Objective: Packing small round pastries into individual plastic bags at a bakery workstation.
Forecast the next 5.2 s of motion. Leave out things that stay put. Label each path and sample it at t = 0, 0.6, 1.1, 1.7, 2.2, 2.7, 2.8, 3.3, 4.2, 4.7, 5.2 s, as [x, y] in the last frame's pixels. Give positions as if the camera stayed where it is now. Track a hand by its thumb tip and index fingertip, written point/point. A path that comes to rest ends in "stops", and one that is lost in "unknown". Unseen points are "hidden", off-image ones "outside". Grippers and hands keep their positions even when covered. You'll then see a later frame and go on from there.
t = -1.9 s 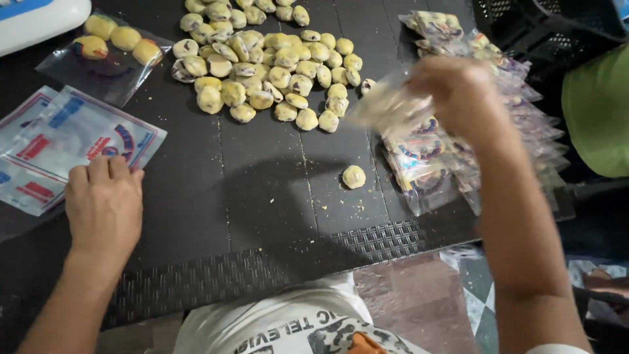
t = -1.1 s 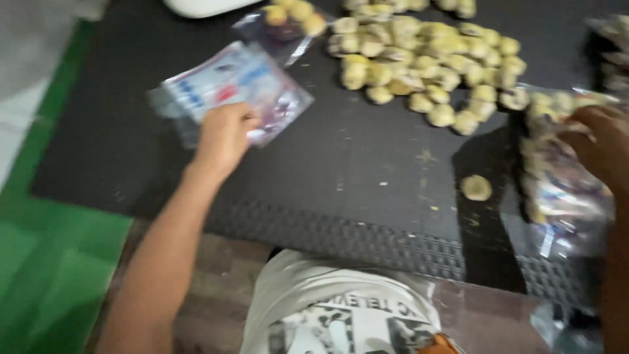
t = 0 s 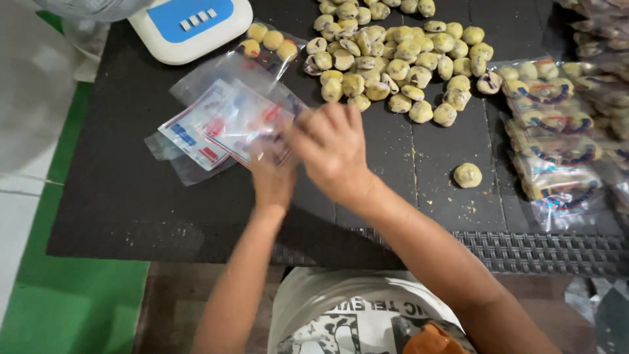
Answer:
clear printed pastry bag: [258, 113] [301, 156] [314, 159] [315, 145] [326, 151] [332, 153] [337, 162] [328, 158] [323, 152] [329, 150] [344, 142]
round yellow pastry: hidden hidden hidden [341, 164] hidden hidden hidden hidden [301, 154] [315, 144] [315, 144]
round yellow pastry: hidden hidden hidden [384, 132] [384, 136] [346, 165] [346, 169] [337, 162] [320, 149] [335, 132] [335, 132]
round yellow pastry: hidden hidden hidden [423, 149] [423, 149] [423, 149] [422, 151] [363, 167] [340, 140] [349, 125] [349, 125]
round yellow pastry: [468, 175] [468, 175] [468, 175] [468, 175] [468, 175] [468, 175] [468, 175] [468, 175] [468, 175] [468, 175] [372, 175]
left hand: [304, 139]/[291, 140] [326, 193]/[312, 161] [318, 190]/[324, 166] [345, 172]/[334, 147] [335, 175]/[338, 149] [349, 173]/[347, 151] [355, 177]/[349, 149] [352, 172]/[350, 153] [315, 176]/[317, 164] [321, 178]/[326, 153] [366, 169]/[365, 148]
right hand: [286, 134]/[286, 132] [310, 180]/[321, 177] [348, 104]/[348, 89] [349, 181]/[346, 161] [382, 148]/[386, 129] [375, 179]/[374, 167] [407, 168]/[411, 144] [357, 192]/[375, 167] [360, 174]/[349, 154] [390, 177]/[384, 148] [373, 186]/[378, 164]

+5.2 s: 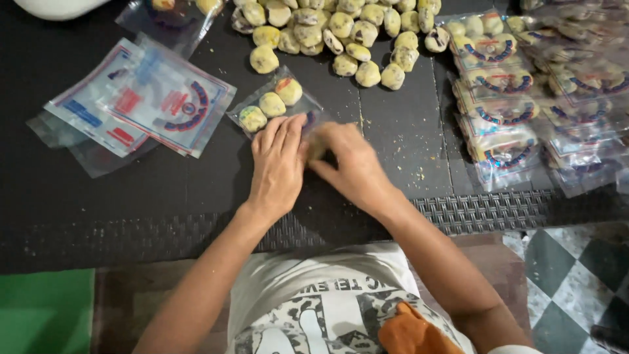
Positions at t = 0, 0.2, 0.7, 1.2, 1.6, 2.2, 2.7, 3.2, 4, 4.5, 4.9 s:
clear printed pastry bag: [280, 112] [283, 117] [277, 116] [276, 122] [274, 122] [264, 115] [268, 108] [274, 105] [286, 102] [278, 101] [342, 95]
round yellow pastry: [253, 119] [253, 119] [253, 119] [253, 119] [253, 119] [253, 119] [253, 119] [253, 119] [253, 119] [251, 95] hidden
round yellow pastry: [272, 104] [272, 104] [272, 104] [272, 104] [272, 104] [272, 104] [272, 104] [272, 104] [272, 104] [274, 81] hidden
round yellow pastry: [288, 91] [288, 91] [288, 91] [288, 91] [288, 91] [288, 91] [288, 91] [288, 91] [288, 91] [296, 77] hidden
round yellow pastry: [316, 148] hidden hidden hidden hidden hidden hidden [254, 116] [266, 110] [262, 115] hidden
round yellow pastry: [393, 77] [391, 73] [320, 157] [308, 144] [305, 142] [289, 130] [278, 121] [283, 110] [283, 110] [283, 104] hidden
round yellow pastry: hidden hidden [388, 95] [385, 107] [321, 154] [301, 130] [298, 115] [300, 106] [314, 99] [306, 96] hidden
left hand: [307, 142]/[305, 117] [310, 144]/[305, 115] [301, 142]/[300, 112] [317, 149]/[307, 119] [308, 145]/[304, 123] [291, 140]/[296, 128] [277, 134]/[280, 129] [265, 133]/[267, 129] [273, 143]/[282, 127] [271, 138]/[275, 137] [244, 164]/[227, 142]
right hand: [319, 159]/[321, 134] [367, 100]/[366, 80] [322, 170]/[335, 154] [381, 118]/[388, 98] [320, 170]/[338, 148] [309, 144]/[316, 128] [312, 130]/[306, 128] [314, 139]/[302, 123] [316, 134]/[307, 120] [281, 145]/[280, 129] [358, 67]/[358, 86]

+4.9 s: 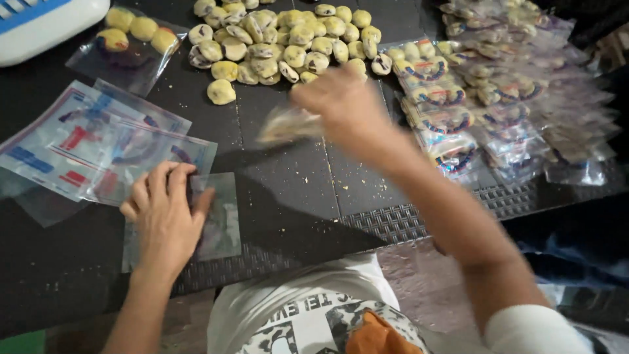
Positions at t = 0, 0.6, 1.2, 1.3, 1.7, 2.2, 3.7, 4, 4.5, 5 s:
clear printed pastry bag: [300, 120] [420, 48] [420, 39] stops
clear printed pastry bag: [192, 218] [184, 212] [223, 177] [228, 175] [237, 171] [260, 146] [254, 153] [253, 159] [222, 167] [218, 168]
round yellow pastry: hidden hidden hidden hidden hidden hidden hidden hidden [248, 81] [234, 92]
left hand: [211, 194]/[192, 174] [200, 185]/[193, 177] [217, 141]/[211, 147] [223, 140]/[216, 145] [214, 136]/[204, 126] [244, 154]/[243, 158] [239, 199]/[252, 176] [244, 198]/[258, 168] [223, 186]/[223, 161] [223, 185]/[218, 161]
right hand: [311, 94]/[314, 111] [424, 62]/[422, 52] [252, 168]/[254, 164] [251, 163]/[255, 162] [251, 161]/[261, 170] [269, 118]/[278, 143] [268, 172]/[268, 179] [266, 124]/[278, 106] [267, 119]/[270, 80] [293, 39]/[309, 9]

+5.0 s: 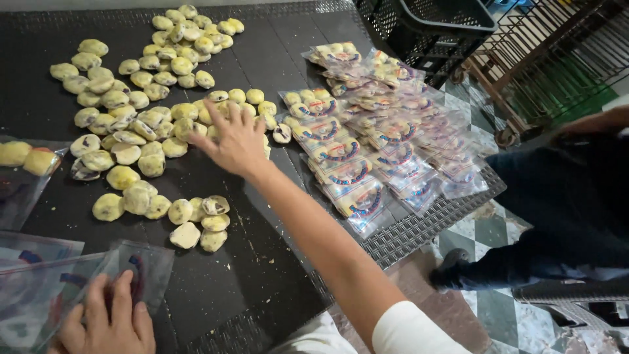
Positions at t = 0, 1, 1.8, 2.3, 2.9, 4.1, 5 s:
clear printed pastry bag: [128, 285] [106, 288] [115, 285] [115, 285] [115, 287] [112, 299] [84, 308]
yellow pastry with dark filling: [215, 205] [215, 205] [248, 216] [160, 291] [149, 308] hidden hidden
round yellow pastry: [216, 222] [216, 222] [225, 227] [211, 238] [211, 238] [196, 283] [104, 304]
left hand: [137, 302]/[126, 276] [137, 309]/[125, 286] [146, 307]/[133, 280] [150, 306]/[131, 282] [152, 308]/[130, 282] [148, 302]/[137, 287] [138, 312]/[119, 303]
right hand: [186, 137]/[199, 104] [211, 180]/[209, 172] [236, 241]/[223, 211] [171, 298]/[159, 292] [211, 271]/[197, 253] [210, 285]/[207, 261] [146, 285]/[139, 285]

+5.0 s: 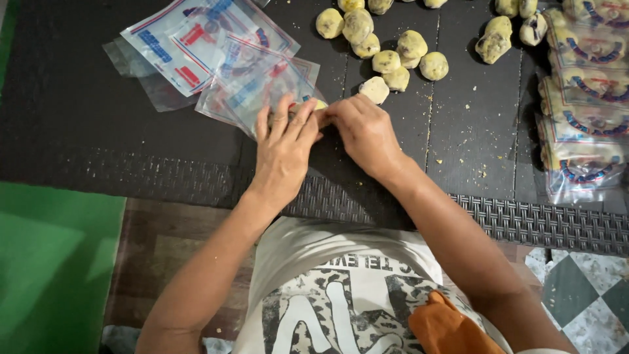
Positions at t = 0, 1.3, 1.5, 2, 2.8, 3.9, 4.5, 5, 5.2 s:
clear printed pastry bag: [290, 103] [303, 103] [302, 102] [277, 109] [293, 99] [299, 88] [305, 84] [310, 84] [309, 90]
yellow pastry with dark filling: hidden [281, 99] [280, 96] [275, 92] [268, 85] hidden hidden [285, 71] [287, 76]
round yellow pastry: hidden [297, 77] [297, 77] [293, 77] [288, 76] hidden hidden [309, 61] [309, 61]
round yellow pastry: [316, 105] [324, 77] [322, 77] [317, 80] [311, 85] [315, 71] [327, 64] [334, 62] [333, 65]
left hand: [325, 132]/[316, 115] [277, 131]/[278, 106] [271, 127]/[277, 103] [276, 141]/[281, 136] [284, 122]/[286, 90] [291, 88]/[301, 68] [307, 78]/[313, 56] [273, 93]/[281, 76] [275, 98]/[279, 79]
right hand: [333, 115]/[329, 112] [342, 128]/[329, 83] [322, 111]/[305, 82] [279, 92]/[279, 76] [332, 112]/[325, 86] [328, 97]/[328, 95] [336, 103]/[331, 89] [338, 111]/[334, 80] [323, 93]/[314, 76]

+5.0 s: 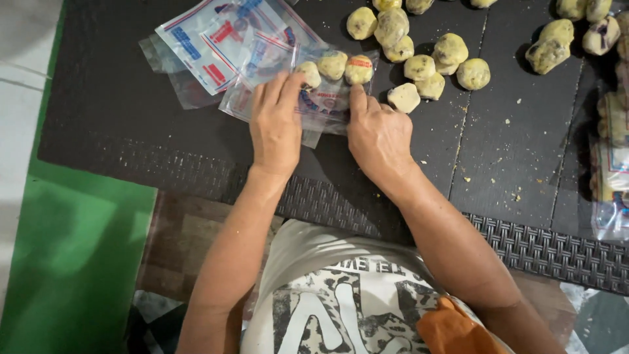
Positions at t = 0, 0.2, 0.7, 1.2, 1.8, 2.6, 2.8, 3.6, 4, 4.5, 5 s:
clear printed pastry bag: [332, 90] [329, 98] [295, 92] [313, 106] [318, 99] [342, 94] [341, 92] [363, 98] [365, 98] [363, 95] [357, 97]
yellow pastry with dark filling: [308, 75] [309, 80] [298, 85] [285, 90] [310, 94] stops
round yellow pastry: [332, 65] [332, 65] [322, 73] [312, 82] [341, 78] stops
round yellow pastry: [359, 69] [356, 75] [350, 79] [344, 83] [366, 70] stops
pale flat-faced pastry: [404, 97] [404, 97] [404, 97] [404, 97] [397, 101] [364, 120] hidden hidden hidden hidden hidden
round yellow pastry: [430, 86] [430, 86] [430, 86] [430, 86] [430, 86] [430, 86] [430, 86] [392, 134] [384, 117] hidden hidden
round yellow pastry: [473, 74] [473, 74] [473, 74] [473, 74] [473, 74] [473, 74] [473, 74] [473, 74] [473, 74] [447, 109] [394, 120]
left hand: [293, 98]/[302, 82] [296, 103]/[300, 85] [292, 107]/[294, 109] [291, 113]/[296, 112] [338, 130]/[339, 109] [361, 117]/[362, 89] [355, 121]/[358, 95] [380, 122]/[386, 96] [385, 128]/[394, 102] [379, 121]/[393, 102] [379, 125]/[391, 109]
right hand: [360, 119]/[358, 86] [344, 102]/[336, 84] [300, 89]/[296, 69] [355, 119]/[354, 104] [389, 125]/[390, 92] [369, 129]/[366, 121] [388, 125]/[382, 105] [387, 150]/[410, 138] [413, 135]/[419, 133] [435, 123]/[455, 110] [387, 137]/[414, 119]

